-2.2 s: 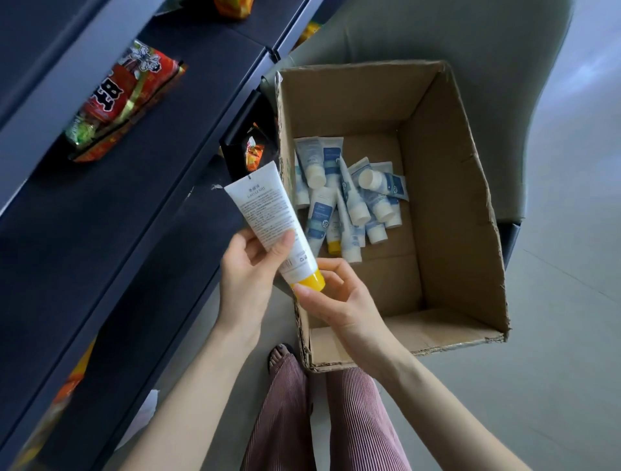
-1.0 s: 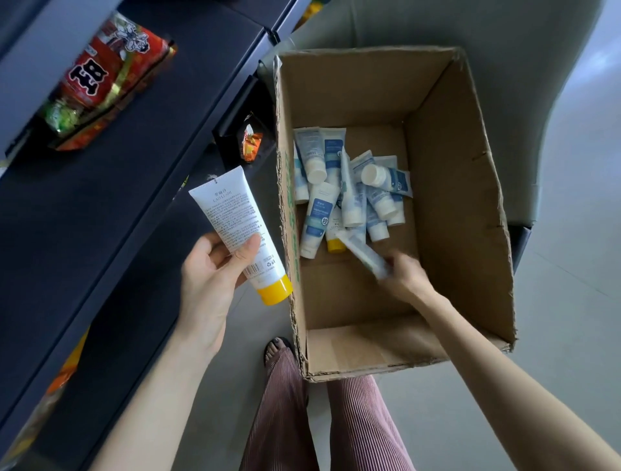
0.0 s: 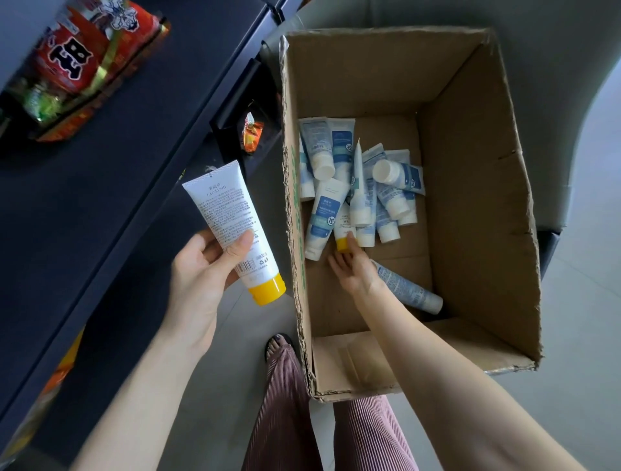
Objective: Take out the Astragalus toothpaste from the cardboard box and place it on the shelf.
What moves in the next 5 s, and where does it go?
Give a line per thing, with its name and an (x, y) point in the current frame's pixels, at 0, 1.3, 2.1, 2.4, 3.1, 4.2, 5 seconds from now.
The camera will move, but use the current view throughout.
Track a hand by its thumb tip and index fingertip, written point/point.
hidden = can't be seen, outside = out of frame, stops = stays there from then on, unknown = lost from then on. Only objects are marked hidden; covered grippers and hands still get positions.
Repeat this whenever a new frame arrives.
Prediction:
white Astragalus toothpaste tube with yellow cap: (236, 231) outside hidden hidden hidden hidden hidden
left hand: (249, 236)/(245, 219) outside/(140, 298) unknown

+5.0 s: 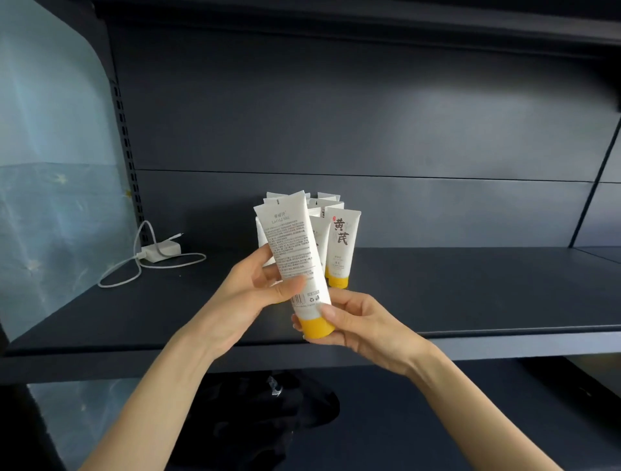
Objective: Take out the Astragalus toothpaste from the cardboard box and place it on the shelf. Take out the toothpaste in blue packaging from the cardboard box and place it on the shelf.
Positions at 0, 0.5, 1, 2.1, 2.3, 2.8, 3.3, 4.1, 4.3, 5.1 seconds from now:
white Astragalus toothpaste tube with yellow cap: (296, 264) (307, 267) (321, 271) (345, 254) (342, 254) (342, 254) (342, 254) hidden hidden hidden
left hand: (312, 285)/(309, 246) (302, 257)/(298, 230) (321, 271)/(321, 231) (243, 321)/(233, 271) (254, 332)/(245, 278) (348, 400)/(320, 347) outside/(488, 443) outside outside outside
right hand: (320, 307)/(296, 297) (311, 307)/(316, 274) (313, 312)/(324, 275) (328, 283)/(353, 255) (359, 275)/(381, 258) (556, 445)/(591, 388) outside outside outside outside

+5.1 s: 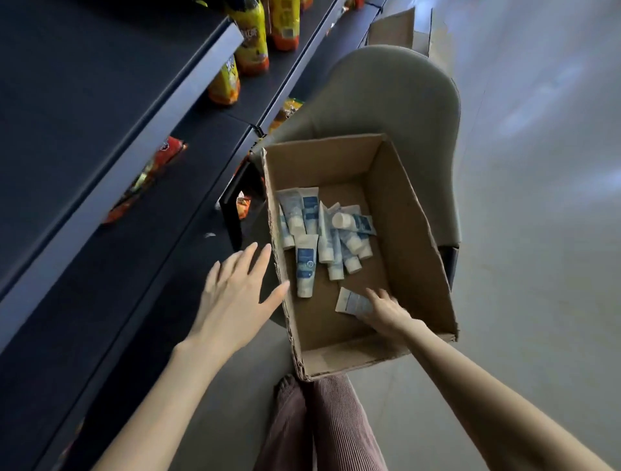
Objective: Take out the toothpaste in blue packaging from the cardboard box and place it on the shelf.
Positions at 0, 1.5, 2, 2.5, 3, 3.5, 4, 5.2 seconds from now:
white tube with blue label: (357, 305) (349, 270) (312, 236) (285, 260) (248, 238) (235, 238) (227, 258) hidden
white tube with blue label: (306, 264) (306, 264) (306, 264) (306, 263) (306, 262) (306, 263) (323, 263) hidden
left hand: (284, 281)/(266, 237) (295, 264)/(284, 234) (307, 262)/(295, 250) (291, 271)/(290, 269) (256, 251)/(252, 246) (243, 251)/(239, 246) (237, 272)/(232, 264) unknown
right hand: (357, 314)/(364, 286) (339, 264)/(340, 258) (314, 227)/(307, 217) (305, 233)/(300, 233) (306, 268)/(322, 263) (293, 276)/(305, 271) (309, 271)/(320, 261) unknown

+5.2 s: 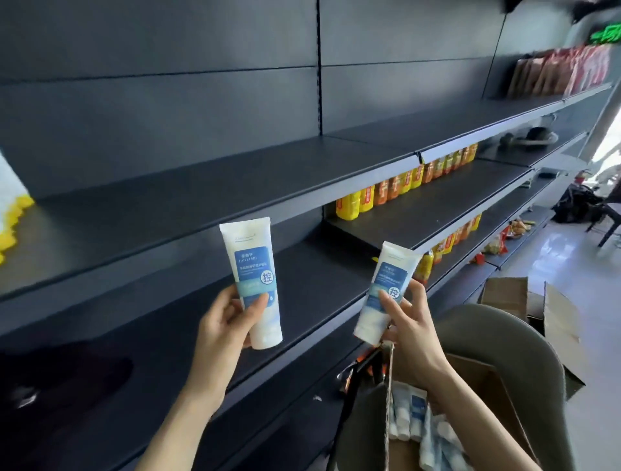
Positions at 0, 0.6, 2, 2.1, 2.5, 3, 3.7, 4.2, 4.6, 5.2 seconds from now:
white tube with blue label: (255, 282) outside outside outside outside outside (63, 147) (42, 144) (91, 143) (96, 145)
white tube with blue label: (386, 291) (219, 222) (50, 147) (51, 150) (47, 151) (37, 147) stops
left hand: (264, 303)/(266, 286) outside outside outside outside outside (93, 175)/(70, 154) (49, 169)/(43, 149) (1, 182)/outside outside
right hand: (380, 288)/(387, 281) (198, 229)/(240, 202) (42, 154)/(55, 144) (42, 157)/(54, 146) (41, 161)/(57, 154) (38, 119)/(39, 117) (49, 135)/(70, 100) (29, 123)/(47, 106) (74, 129)/(90, 115) (87, 155)/(102, 140)

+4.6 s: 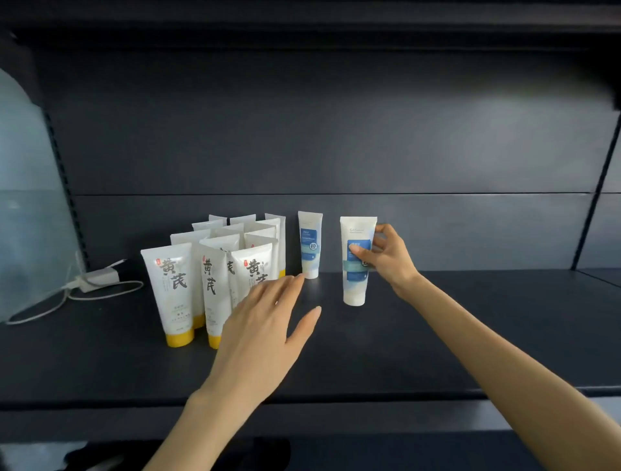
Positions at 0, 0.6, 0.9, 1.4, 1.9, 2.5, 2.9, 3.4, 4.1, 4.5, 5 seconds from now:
white tube with blue label: (357, 259) (346, 249) (340, 247) (341, 245) (336, 247) (336, 247) (336, 247) hidden hidden hidden hidden
left hand: (316, 308)/(301, 285) (275, 275)/(250, 249) (266, 273)/(238, 248) (265, 272)/(242, 248) (265, 298)/(244, 267) (276, 431)/(263, 362) outside/(373, 443) outside outside outside outside
right hand: (350, 247)/(363, 235) (338, 256)/(350, 244) (336, 267)/(347, 252) (336, 265)/(343, 251) (362, 255)/(375, 247) (457, 435)/(497, 372) outside unknown

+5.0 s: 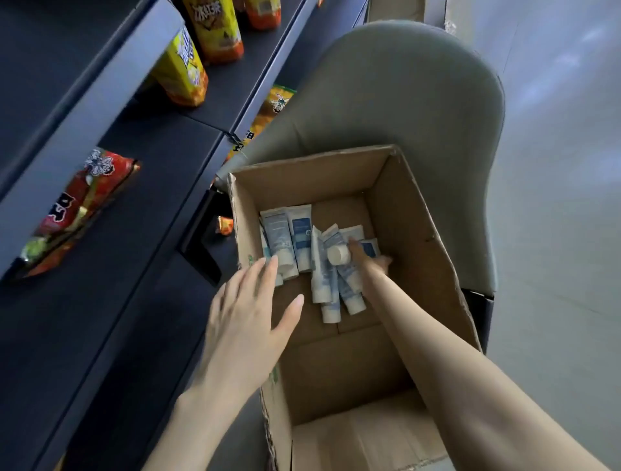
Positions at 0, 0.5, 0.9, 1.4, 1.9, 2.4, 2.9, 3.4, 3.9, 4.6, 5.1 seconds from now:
white tube with blue label: (353, 253) (347, 250) (341, 258) (274, 280) (249, 296) (209, 308) (203, 316) (196, 329) (171, 352) hidden hidden
white tube with blue label: (319, 266) (319, 266) (319, 266) (319, 266) (319, 266) (318, 264) (319, 265) (321, 263) (316, 275) (219, 276) hidden
left hand: (299, 296)/(273, 246) (320, 293)/(297, 247) (298, 301)/(300, 279) (282, 294)/(281, 279) (244, 304)/(250, 288) (208, 325)/(216, 301) (201, 332)/(214, 304) (199, 341)/(210, 313) (176, 364)/(182, 338) unknown
right hand: (349, 235)/(385, 259) (335, 258)/(347, 249) (336, 263)/(345, 261) (289, 305)/(284, 280) (301, 297)/(288, 295) (305, 277)/(325, 256) (308, 279)/(323, 256) (305, 271)/(326, 254) (308, 273)/(314, 270) unknown

